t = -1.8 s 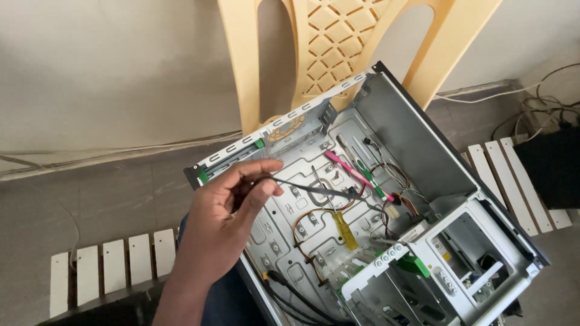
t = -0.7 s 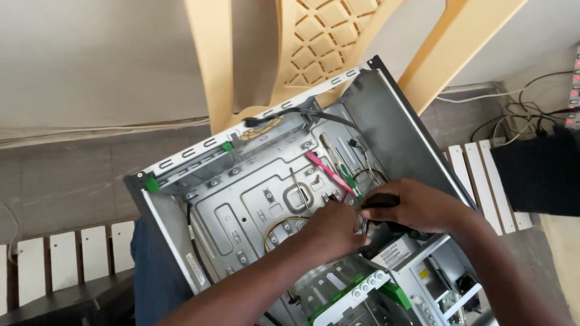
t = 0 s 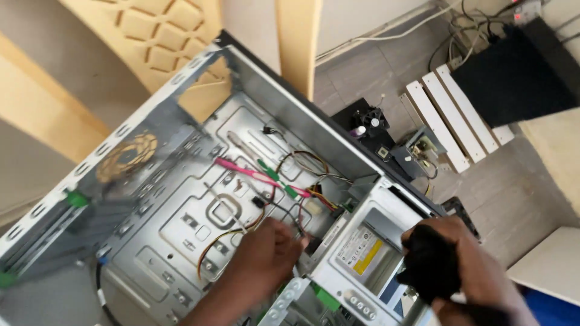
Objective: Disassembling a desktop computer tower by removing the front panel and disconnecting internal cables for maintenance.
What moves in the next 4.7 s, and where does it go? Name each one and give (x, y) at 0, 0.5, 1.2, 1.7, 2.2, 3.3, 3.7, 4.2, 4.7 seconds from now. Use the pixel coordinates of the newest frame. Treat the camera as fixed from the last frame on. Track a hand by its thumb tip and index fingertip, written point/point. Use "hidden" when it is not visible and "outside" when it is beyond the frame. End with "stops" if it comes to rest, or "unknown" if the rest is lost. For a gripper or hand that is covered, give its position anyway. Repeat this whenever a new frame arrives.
black cleaning cloth: (430, 263) (344, 243) hidden hidden (358, 225) hidden hidden (391, 255) (377, 290)
flat black SATA cable: (185, 167) (181, 198) stops
left hand: (303, 242)/(293, 243) (333, 201)/(341, 222) (321, 242)/(350, 225) (328, 242)/(338, 239) (326, 248)/(349, 232) (306, 245)/(339, 232) (315, 248)/(343, 234) (350, 273)/(363, 247) (374, 279)/(399, 285)
right hand: (442, 294)/(416, 228) (369, 259)/(346, 255) (362, 271)/(346, 272) (351, 248)/(337, 244) (372, 260)/(349, 248) (374, 255)/(343, 247) (374, 256)/(327, 244) (447, 261)/(428, 243) (446, 210)/(425, 203)

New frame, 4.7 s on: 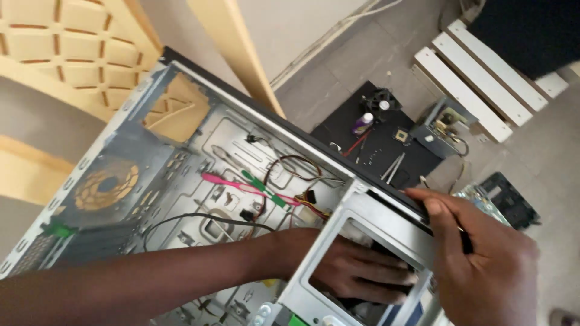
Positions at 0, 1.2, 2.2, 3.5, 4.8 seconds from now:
black cleaning cloth: (372, 303) (349, 251) (336, 270) (344, 267) (331, 242)
left hand: (367, 292)/(399, 296) (334, 270)/(346, 264) (307, 300)/(322, 301) (307, 282)/(327, 298) (333, 244)/(327, 239)
right hand: (435, 205)/(412, 198) (401, 202)/(396, 191) (395, 231)/(404, 202) (385, 224)/(399, 199) (396, 229)/(409, 202)

